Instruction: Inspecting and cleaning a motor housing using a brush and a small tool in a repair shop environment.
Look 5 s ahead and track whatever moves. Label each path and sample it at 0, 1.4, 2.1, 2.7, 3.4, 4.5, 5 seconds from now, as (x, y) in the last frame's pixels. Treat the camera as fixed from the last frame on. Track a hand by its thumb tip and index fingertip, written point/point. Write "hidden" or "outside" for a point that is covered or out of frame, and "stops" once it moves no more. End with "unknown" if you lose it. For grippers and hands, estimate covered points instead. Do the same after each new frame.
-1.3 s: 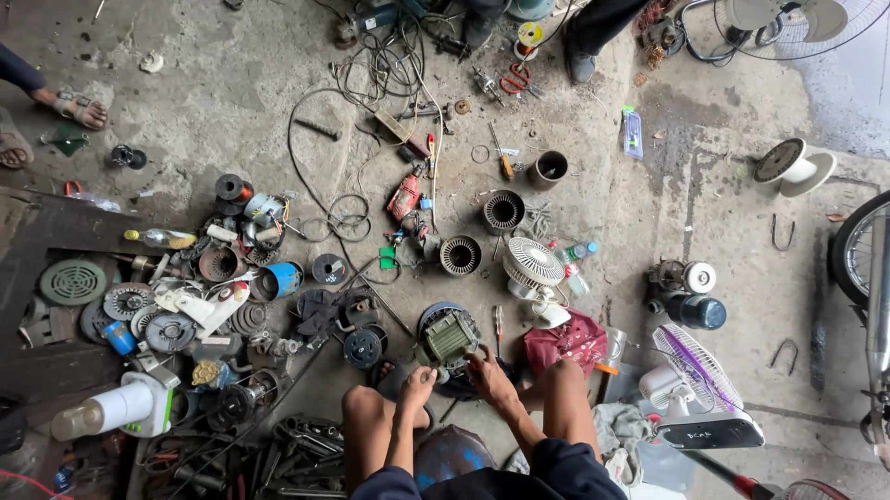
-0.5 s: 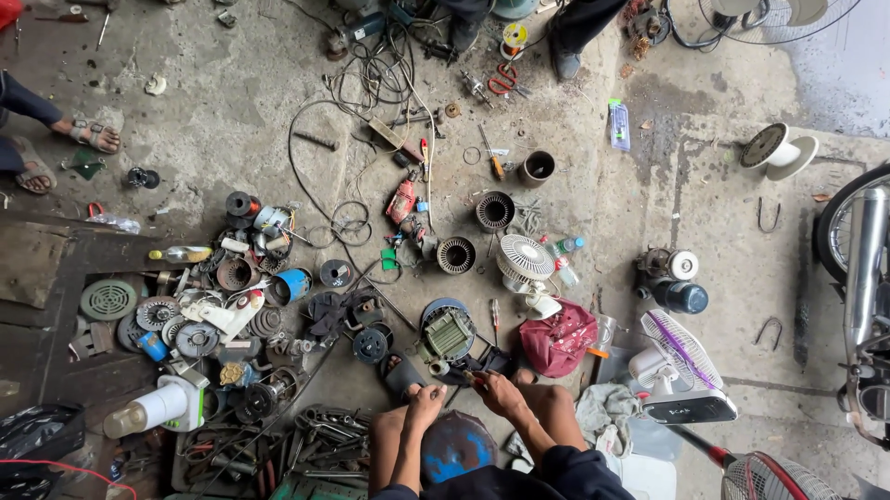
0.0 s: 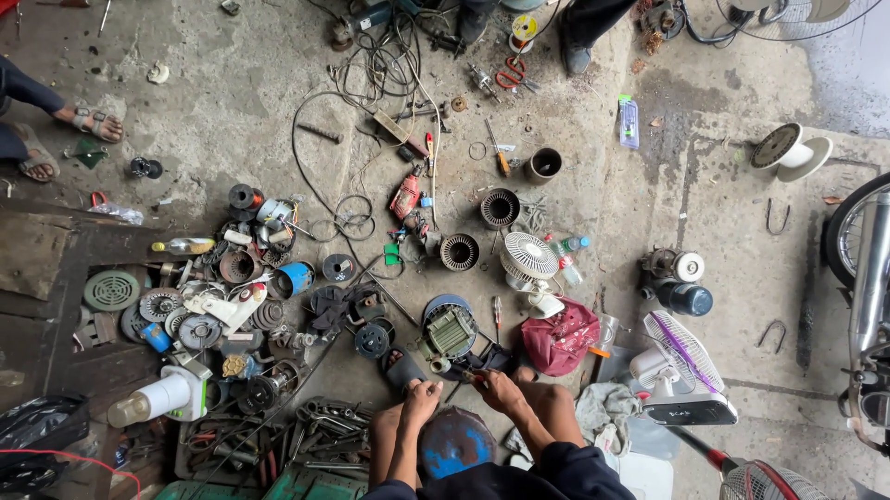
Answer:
left hand: (442, 383)/(437, 387) (442, 384)/(437, 391) (562, 481)/(548, 455) (551, 477)/(542, 461) (549, 476)/(535, 449) (434, 351)/(429, 337) (438, 344)/(442, 341)
right hand: (471, 379)/(475, 381) (475, 372)/(471, 362) (474, 376)/(469, 366) (482, 373)/(476, 359) (476, 372)/(473, 361) (472, 381)/(472, 375) (477, 392)/(472, 388)

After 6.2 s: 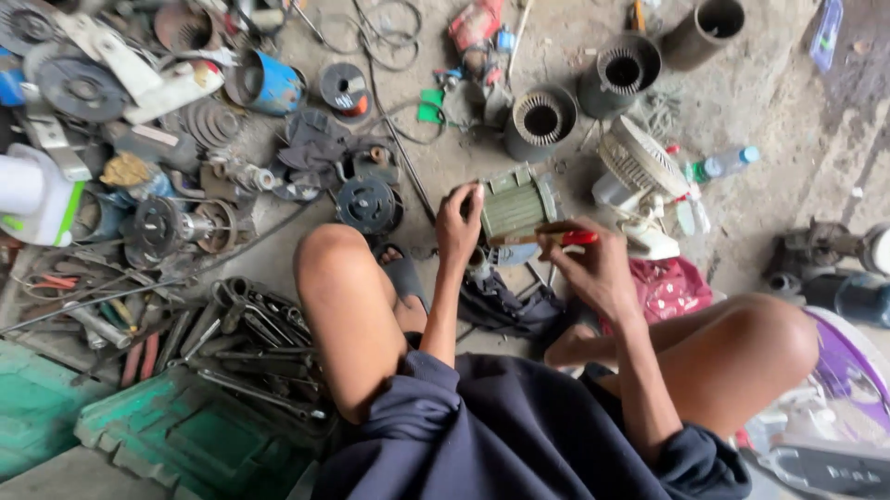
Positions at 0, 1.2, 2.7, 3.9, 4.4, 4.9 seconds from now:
paintbrush with red-tipped wooden handle: (545, 239) (567, 239) (557, 236) (538, 247) (557, 240) (560, 238)
right hand: (541, 248)/(537, 229) (558, 248)/(561, 231) (555, 251)/(555, 232) (542, 263)/(539, 244) (555, 253)/(556, 237) (564, 254)/(565, 234)

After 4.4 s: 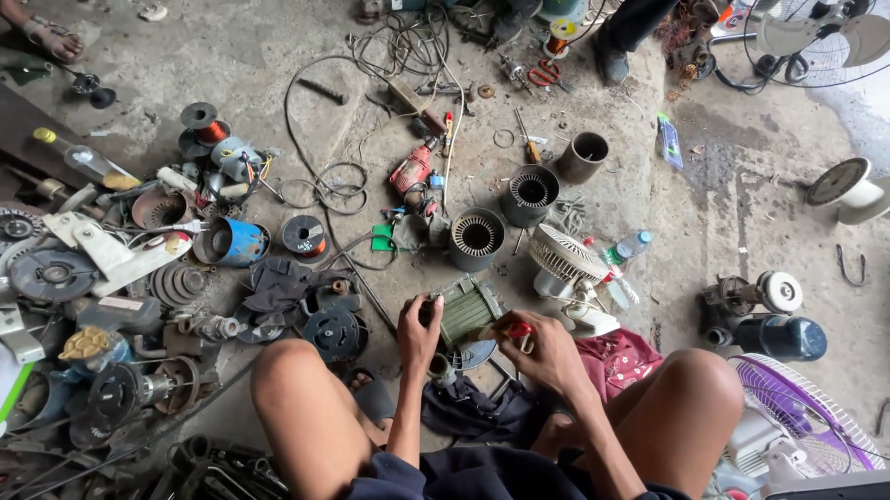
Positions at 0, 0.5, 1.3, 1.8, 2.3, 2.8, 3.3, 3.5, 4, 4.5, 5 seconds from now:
paintbrush with red-tipped wooden handle: (501, 332) (503, 329) (494, 342) (521, 321) (490, 340) (514, 323) (497, 335) (518, 326) (494, 341) (515, 323) (511, 340)
left hand: (441, 299)/(434, 299) (439, 300)/(432, 300) (421, 302)/(414, 295) (413, 294)/(425, 318) (440, 297)/(425, 297) (433, 295)/(426, 295) (434, 294)/(428, 296) (434, 295)/(428, 295) (435, 296)/(430, 296) (433, 295)/(428, 296) (442, 295)/(438, 293)
right hand: (502, 343)/(500, 330) (510, 343)/(507, 326) (502, 354)/(490, 339) (519, 336)/(515, 318) (502, 352)/(491, 334) (515, 335)/(510, 322) (506, 346)/(498, 332) (519, 339)/(514, 323) (506, 351)/(497, 336) (514, 335)/(512, 322) (519, 357)/(521, 330)

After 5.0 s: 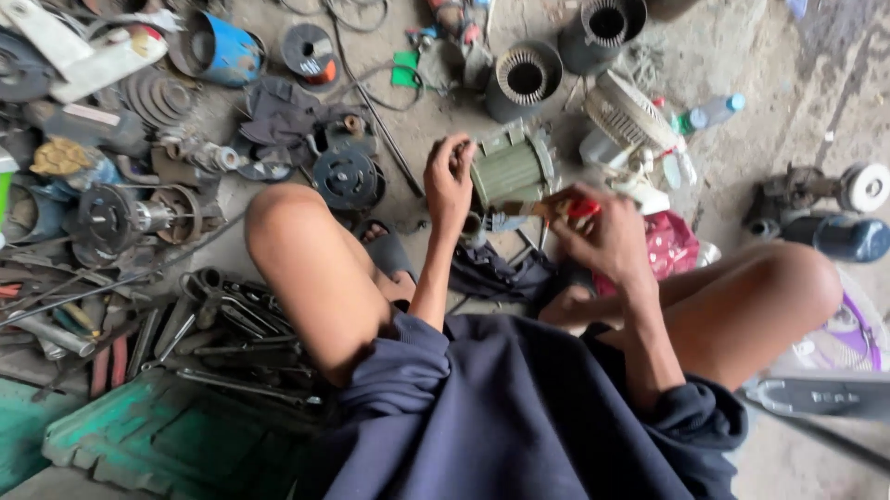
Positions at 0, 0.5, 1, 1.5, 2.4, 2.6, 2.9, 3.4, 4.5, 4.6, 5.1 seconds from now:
paintbrush with red-tipped wooden handle: (551, 208) (583, 179) (525, 154) (518, 148) (564, 139) (513, 162) (560, 138) (566, 143) (511, 146) (534, 130) (532, 135)
left hand: (476, 145)/(469, 142) (469, 141)/(469, 138) (456, 134)/(474, 130) (443, 129)/(461, 130) (445, 130)/(465, 134) (443, 130)/(464, 135) (441, 129)/(463, 134) (442, 129)/(464, 134) (436, 131)/(456, 127) (440, 129)/(459, 129) (466, 131)/(463, 129)
right hand: (557, 229)/(565, 199) (581, 187)/(577, 173) (527, 171)/(527, 154) (519, 150)/(517, 135) (556, 151)/(550, 132) (519, 175)/(504, 159) (556, 146)/(544, 137) (569, 129)/(556, 133) (525, 147)/(507, 139) (534, 143)/(530, 129) (537, 140)/(525, 124)

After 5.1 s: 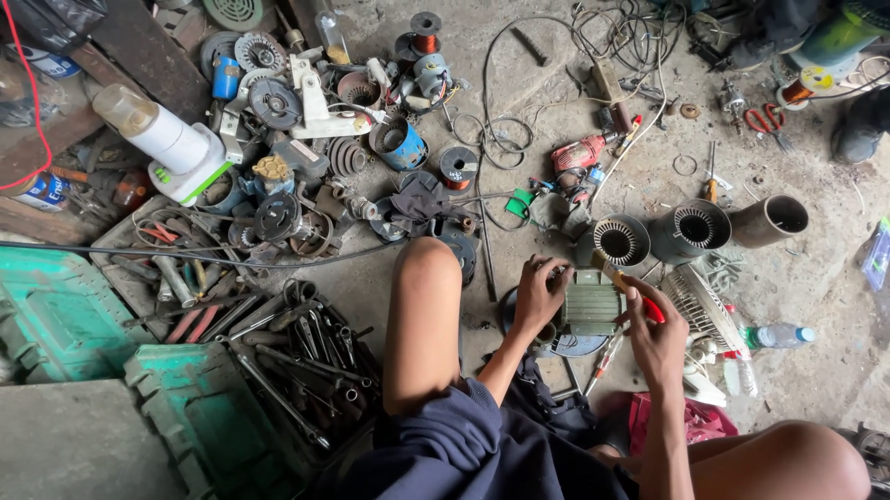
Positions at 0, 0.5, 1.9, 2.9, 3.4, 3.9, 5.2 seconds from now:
paintbrush with red-tipped wooden handle: (629, 286) (623, 275) (666, 280) (612, 164) (565, 124) (568, 89) (699, 189)
left hand: (571, 267)/(569, 265) (562, 270)/(566, 266) (637, 289)/(652, 269) (591, 170)/(595, 162) (556, 132)/(550, 125) (571, 105)/(552, 101) outside/(765, 491)
right hand: (632, 290)/(625, 277) (622, 286)/(622, 270) (652, 279)/(668, 273) (482, 435)/(459, 385) (516, 389)/(468, 299) (431, 482)/(392, 455) (676, 181)/(719, 201)

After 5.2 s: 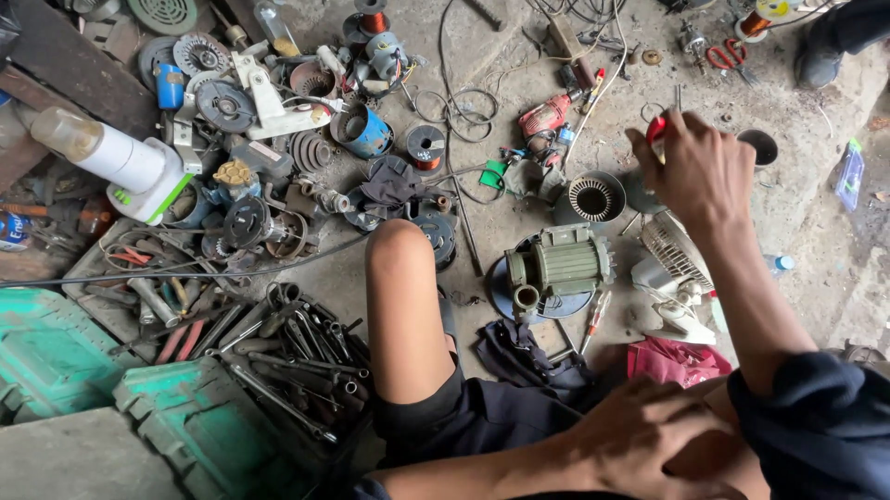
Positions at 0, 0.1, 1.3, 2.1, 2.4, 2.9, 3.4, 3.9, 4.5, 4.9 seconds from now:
paintbrush with red-tipped wooden handle: (654, 132) (670, 110) hidden (703, 463) (628, 228) (614, 233) (602, 232) (601, 231) (588, 238) (588, 242)
left hand: (715, 478)/(729, 414) (730, 489)/(763, 469) (779, 492)/(822, 445) outside/(502, 486) (559, 315)/(518, 294) (537, 313)/(539, 233) (535, 302)/(531, 247) (537, 296)/(541, 235) (543, 293)/(532, 239) (539, 277)/(530, 236)
right hand: (630, 126)/(674, 142) (652, 111)/(690, 121) (797, 9)/(786, 31) outside (621, 209)/(630, 225) (607, 227)/(612, 228) (601, 235)/(605, 227) (597, 241)/(596, 230) (603, 250)/(597, 240) (604, 257)/(597, 233)

